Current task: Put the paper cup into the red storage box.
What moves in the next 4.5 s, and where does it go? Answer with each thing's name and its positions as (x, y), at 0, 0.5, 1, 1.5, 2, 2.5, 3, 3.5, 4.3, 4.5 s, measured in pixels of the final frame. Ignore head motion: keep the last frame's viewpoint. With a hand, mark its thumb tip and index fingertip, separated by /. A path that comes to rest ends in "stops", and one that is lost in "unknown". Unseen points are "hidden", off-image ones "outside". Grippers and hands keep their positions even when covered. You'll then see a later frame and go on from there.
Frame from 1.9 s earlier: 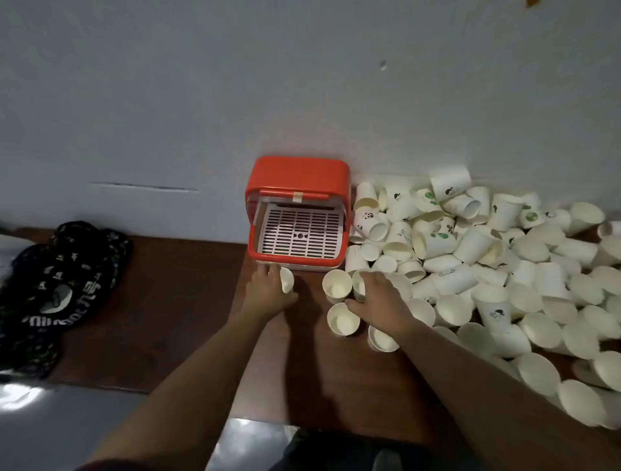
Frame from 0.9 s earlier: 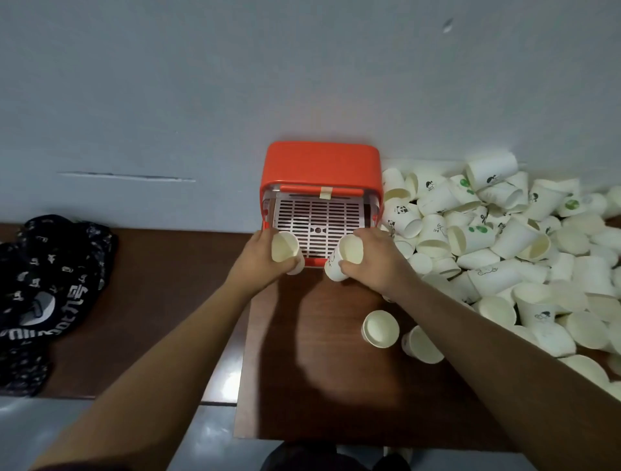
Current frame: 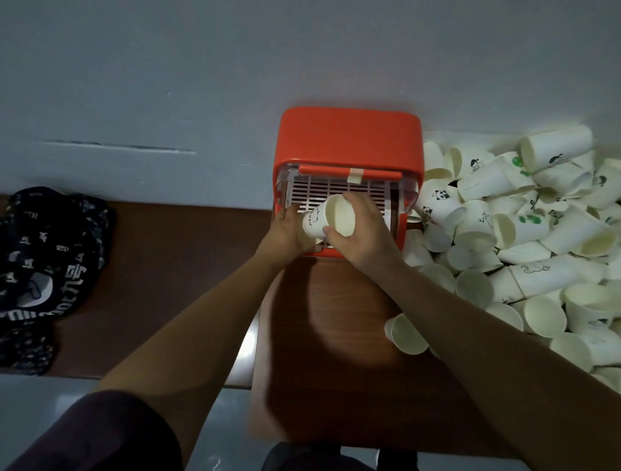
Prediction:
white paper cup with black print: (330, 217) (312, 229) (316, 229) (313, 231) (313, 231) (313, 231) hidden hidden hidden hidden
white paper cup: (408, 334) (408, 334) (408, 334) (414, 334) (399, 330) (309, 269) (309, 222) (305, 233) hidden hidden
paper cup with green print: (437, 280) (437, 280) (437, 280) (437, 280) (428, 285) (397, 278) (363, 224) (324, 216) (317, 227) (313, 228)
left hand: (320, 252)/(305, 211) (302, 238)/(303, 219) (325, 252)/(318, 235) (430, 370)/(410, 313) (411, 359)/(392, 315) (335, 292)/(305, 254) (320, 244)/(297, 205) (307, 245)/(301, 212) (316, 242)/(309, 225) (381, 285)/(371, 269)
right hand: (325, 231)/(342, 200) (315, 245)/(322, 209) (390, 266)/(395, 240) (460, 330)/(468, 291) (440, 305)/(446, 280) (409, 287)/(412, 284) (373, 235)/(377, 235) (325, 225)/(333, 198) (376, 264)/(390, 235) (477, 307)/(497, 278)

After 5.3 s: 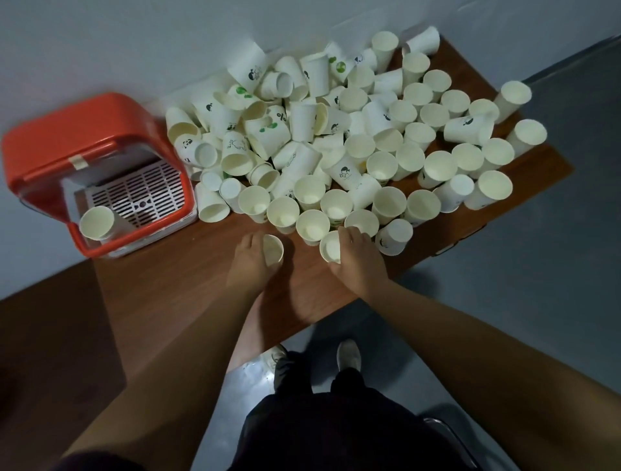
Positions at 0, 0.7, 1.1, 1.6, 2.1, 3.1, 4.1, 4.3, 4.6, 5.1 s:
white paper cup: (271, 250) (240, 266) (108, 243) (71, 206) (89, 224) hidden hidden hidden hidden hidden
paper cup with green print: (333, 247) (301, 268) (159, 209) (99, 185) (91, 202) (93, 222) stops
paper cup with panda print: (196, 151) (196, 151) (196, 151) (196, 151) (196, 151) (196, 151) (196, 151) (201, 149) (199, 141) (188, 133)
paper cup with line drawing: (236, 153) (236, 153) (236, 153) (236, 153) (236, 153) (236, 153) (236, 153) (233, 150) (233, 145) (228, 138)
left hand: (280, 266)/(261, 244) (244, 275)/(221, 250) (115, 248)/(78, 229) (81, 210)/(53, 198) (104, 232)/(80, 213) (84, 236)/(78, 222) (190, 170)/(190, 143) (196, 170)/(201, 142) (212, 142)/(203, 140) (199, 133)/(182, 140)
right hand: (331, 266)/(342, 236) (289, 283)/(297, 247) (143, 224)/(150, 177) (95, 198)/(87, 158) (87, 217)/(91, 181) (98, 237)/(100, 202) (236, 167)/(235, 137) (233, 170)/(225, 148) (227, 155)/(229, 144) (225, 140)/(225, 124)

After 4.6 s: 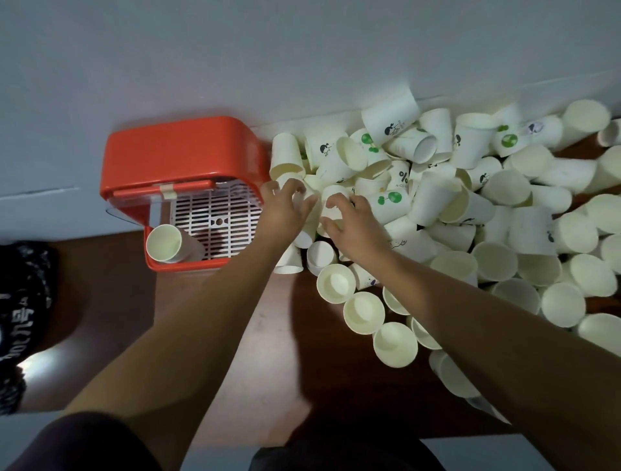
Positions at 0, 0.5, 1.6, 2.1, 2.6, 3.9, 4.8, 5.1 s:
paper cup with panda print: (298, 190) (291, 193) (132, 238) (161, 244) hidden hidden hidden hidden
paper cup with line drawing: (334, 207) (334, 211) (195, 238) (166, 236) (157, 243) stops
paper cup with green print: (336, 284) (336, 284) (336, 284) (336, 284) (336, 284) (336, 284) (330, 297) (328, 294)
white paper cup with black print: (364, 313) (364, 313) (364, 313) (364, 313) (364, 313) (364, 313) (348, 339) (349, 337)
left hand: (313, 202)/(303, 193) (303, 204)/(281, 202) (138, 257)/(113, 234) (170, 264)/(151, 225) (143, 258)/(143, 235) (336, 319)/(321, 267) (324, 312)/(327, 275) (325, 323)/(322, 317)
right hand: (324, 223)/(330, 207) (330, 219)/(336, 197) (185, 260)/(210, 225) (159, 253)/(176, 211) (156, 263)/(155, 221) (368, 310)/(380, 266) (351, 349)/(354, 311) (343, 358)/(350, 315)

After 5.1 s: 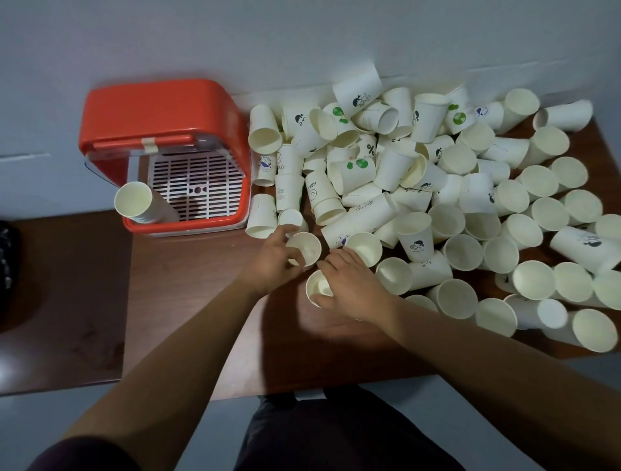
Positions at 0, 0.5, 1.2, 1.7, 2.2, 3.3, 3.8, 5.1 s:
paper cup with green print: (303, 250) (238, 244) (67, 190) (132, 199) (120, 201) hidden hidden hidden
white paper cup with black print: (321, 288) (290, 265) (136, 185) (129, 178) (112, 182) (125, 198) stops
white paper cup: (361, 300) (361, 300) (361, 300) (361, 300) (361, 300) (361, 300) (361, 300) (153, 242)
white paper cup with dark print: (420, 305) (420, 305) (420, 305) (420, 305) (420, 305) (420, 305) (420, 305) (248, 235)
left hand: (299, 276)/(297, 271) (243, 257)/(230, 226) (90, 204)/(61, 178) (142, 220)/(131, 185) (119, 202)/(128, 184) (161, 241)/(158, 237) (359, 306)/(347, 282) (170, 263)/(140, 231)
right hand: (315, 303)/(323, 268) (285, 283)/(292, 242) (139, 203)/(126, 156) (126, 196)/(140, 153) (111, 202)/(114, 158) (253, 233)/(264, 217) (419, 298)/(436, 271) (239, 260)/(249, 210)

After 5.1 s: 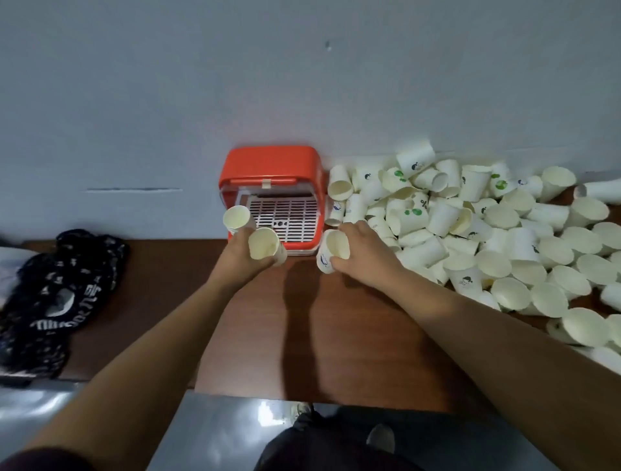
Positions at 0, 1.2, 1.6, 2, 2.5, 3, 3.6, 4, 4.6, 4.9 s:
white paper cup: (266, 246) (241, 226) hidden hidden hidden hidden hidden hidden hidden hidden
white paper cup with dark print: (333, 250) (237, 209) (240, 218) (241, 216) (241, 216) (241, 216) (241, 216) (241, 216) (241, 216) hidden
paper cup with blue logo: (361, 257) (361, 257) (361, 257) (361, 257) (361, 257) (354, 259) (324, 240) (279, 254) (260, 227) (228, 203)
white paper cup: (334, 248) (334, 248) (334, 248) (334, 248) (334, 248) (334, 248) (334, 248) (327, 255) (321, 218) (287, 195)
left hand: (280, 258)/(264, 234) (233, 227)/(233, 212) (232, 226)/(234, 210) (233, 240)/(230, 235) (333, 256)/(331, 240) (330, 265)/(332, 253) (322, 246)/(313, 230) (275, 253)/(273, 243) (254, 230)/(248, 215) (230, 208)/(217, 188)
right hand: (331, 260)/(340, 228) (236, 218)/(242, 197) (238, 231)/(247, 207) (290, 248)/(298, 229) (393, 266)/(408, 246) (353, 267)/(357, 243) (348, 230)/(344, 246) (320, 253)/(341, 255) (316, 223)/(337, 209) (283, 207)/(296, 188)

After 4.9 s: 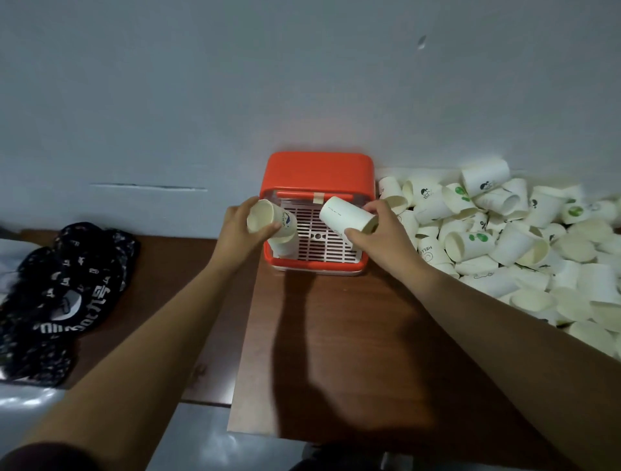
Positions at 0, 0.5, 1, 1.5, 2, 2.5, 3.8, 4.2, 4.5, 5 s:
paper cup with blue logo: (272, 219) (278, 233) (275, 232) hidden hidden hidden hidden hidden hidden hidden
white paper cup: (347, 218) (321, 216) (283, 223) (273, 227) (277, 236) (280, 229) stops
paper cup with green leaf print: (470, 245) (470, 245) (470, 245) (470, 245) (470, 245) (470, 245) (471, 245) (462, 230) (398, 241) (257, 225)
white paper cup: (513, 243) (513, 243) (513, 243) (513, 243) (513, 243) (513, 243) (516, 242) (510, 232) (443, 229) (333, 218)
left hand: (279, 229)/(261, 203) (283, 246)/(272, 216) (272, 249)/(269, 223) (257, 227)/(265, 222) (265, 235)/(269, 224) (265, 242)/(258, 231) (468, 257)/(458, 230) (463, 240)/(445, 218) (403, 251)/(386, 229) (265, 229)/(240, 212)
right hand: (346, 233)/(359, 210) (320, 227)/(341, 201) (277, 238)/(282, 204) (271, 242)/(274, 208) (271, 250)/(278, 216) (303, 255)/(313, 236) (527, 251)/(528, 249) (515, 242)/(515, 243) (448, 237)/(449, 216) (331, 229)/(340, 201)

